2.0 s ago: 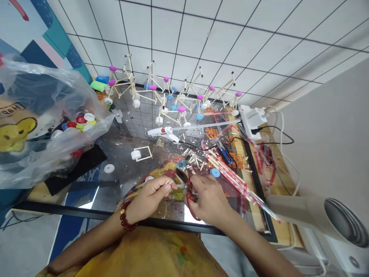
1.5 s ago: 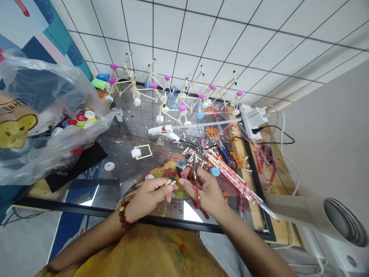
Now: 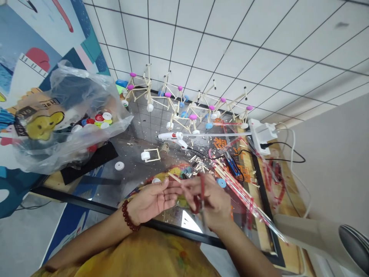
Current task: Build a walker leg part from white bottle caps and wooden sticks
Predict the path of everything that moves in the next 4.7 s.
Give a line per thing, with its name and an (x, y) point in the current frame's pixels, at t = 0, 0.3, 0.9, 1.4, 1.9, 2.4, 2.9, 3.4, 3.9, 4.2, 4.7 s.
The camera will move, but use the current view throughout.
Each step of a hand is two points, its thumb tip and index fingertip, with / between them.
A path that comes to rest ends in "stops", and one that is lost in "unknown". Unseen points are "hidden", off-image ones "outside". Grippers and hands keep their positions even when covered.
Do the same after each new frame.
red-handled scissors: (202, 199) (190, 204) (185, 188) (185, 191) (185, 199) (184, 199) (184, 199) (185, 201) (188, 198) (186, 200) (185, 200)
pair of short wooden sticks: (175, 178) (164, 177) (168, 178) (170, 183) (172, 190) (173, 191) (173, 191) (177, 195) (179, 187) (178, 190) (178, 192)
left hand: (171, 179)/(177, 184) (170, 174)/(173, 173) (174, 176)/(175, 175) (174, 189)/(175, 197) (172, 193)/(172, 205) (169, 192)/(165, 204) (172, 192)/(166, 205) (175, 197)/(172, 206) (176, 189)/(173, 200) (178, 191)/(174, 203) (178, 193)/(174, 205)
right hand: (183, 193)/(188, 197) (179, 195)/(179, 196) (179, 186)/(183, 185) (174, 197)/(185, 188) (172, 204)/(185, 199) (175, 198)/(185, 202) (184, 202)/(186, 202) (186, 204)/(186, 199) (190, 198)/(191, 197) (188, 201)/(189, 198) (186, 200)/(187, 197)

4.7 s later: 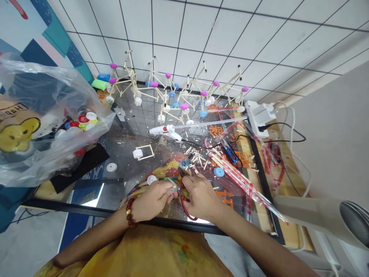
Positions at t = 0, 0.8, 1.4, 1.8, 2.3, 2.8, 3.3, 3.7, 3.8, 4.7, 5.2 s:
red-handled scissors: (182, 195) (184, 195) (184, 194) (190, 178) (183, 181) (198, 172) (208, 184) (209, 185) (209, 185) (213, 182) (213, 182)
pair of short wooden sticks: (174, 189) (173, 189) (174, 188) (171, 183) (168, 176) (159, 167) (159, 169) (160, 171) (165, 174) (165, 171) (169, 168)
left hand: (174, 189)/(171, 201) (174, 191)/(173, 202) (172, 193)/(172, 201) (176, 182)/(182, 187) (172, 178)/(177, 176) (162, 165)/(167, 161) (163, 165)/(166, 161) (165, 167)/(169, 164) (169, 169)/(173, 168) (171, 167)/(173, 166) (172, 171)/(173, 170)
right hand: (183, 195)/(184, 192) (182, 193)/(186, 190) (184, 193)/(185, 188) (190, 178)/(192, 181) (182, 181)/(186, 179) (204, 174)/(203, 172) (211, 184)/(211, 182) (213, 186)/(209, 179) (197, 175)/(191, 168) (175, 172)/(172, 173) (175, 168)/(170, 165)

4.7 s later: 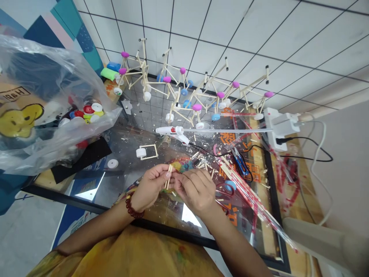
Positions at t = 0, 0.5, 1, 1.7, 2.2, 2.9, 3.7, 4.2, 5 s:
pair of short wooden sticks: (168, 177) (173, 174) (175, 177) (171, 180) (172, 183) (171, 173) (171, 182) (175, 176) (178, 175)
left hand: (176, 174)/(177, 172) (176, 178)/(177, 176) (173, 179)/(178, 176) (176, 178)/(175, 174) (179, 180)/(177, 178) (177, 170)/(173, 167) (179, 181)/(177, 178) (177, 179)/(180, 177) (175, 177)/(180, 177)
right hand: (179, 179)/(176, 179) (179, 175)/(175, 171) (182, 177)/(181, 183) (177, 173)/(173, 172) (179, 174)/(178, 172) (168, 188)/(177, 159) (180, 175)/(173, 167) (181, 175)/(176, 173) (184, 176)/(182, 180)

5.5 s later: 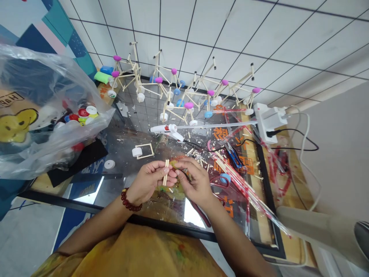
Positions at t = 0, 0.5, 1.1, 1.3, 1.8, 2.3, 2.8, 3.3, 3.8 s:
pair of short wooden sticks: (166, 172) (163, 170) (166, 170) (168, 176) (169, 179) (167, 181) (170, 183) (164, 190) (157, 193)
left hand: (173, 168)/(173, 169) (170, 166)/(167, 165) (173, 172)/(170, 174) (176, 175)/(172, 178) (176, 176)/(172, 179) (170, 185)/(170, 184) (161, 195)/(165, 188) (157, 192)/(154, 199) (152, 190)/(148, 201)
right hand: (179, 171)/(175, 168) (165, 183)/(174, 154) (168, 186)/(167, 160) (170, 182)/(166, 168) (169, 185)/(166, 167) (161, 191)/(170, 197) (158, 192)/(161, 191) (164, 193)/(159, 183) (166, 195)/(158, 190)

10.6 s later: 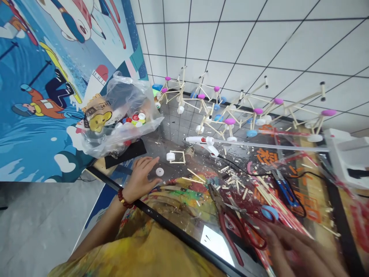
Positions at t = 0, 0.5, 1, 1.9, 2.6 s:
white bottle cap: hidden hidden hidden (123, 146) (151, 178)
left hand: (159, 176)/(159, 159) (149, 170)/(151, 156) (131, 118)/(136, 118) (124, 146)/(127, 137) (154, 182)/(154, 164)

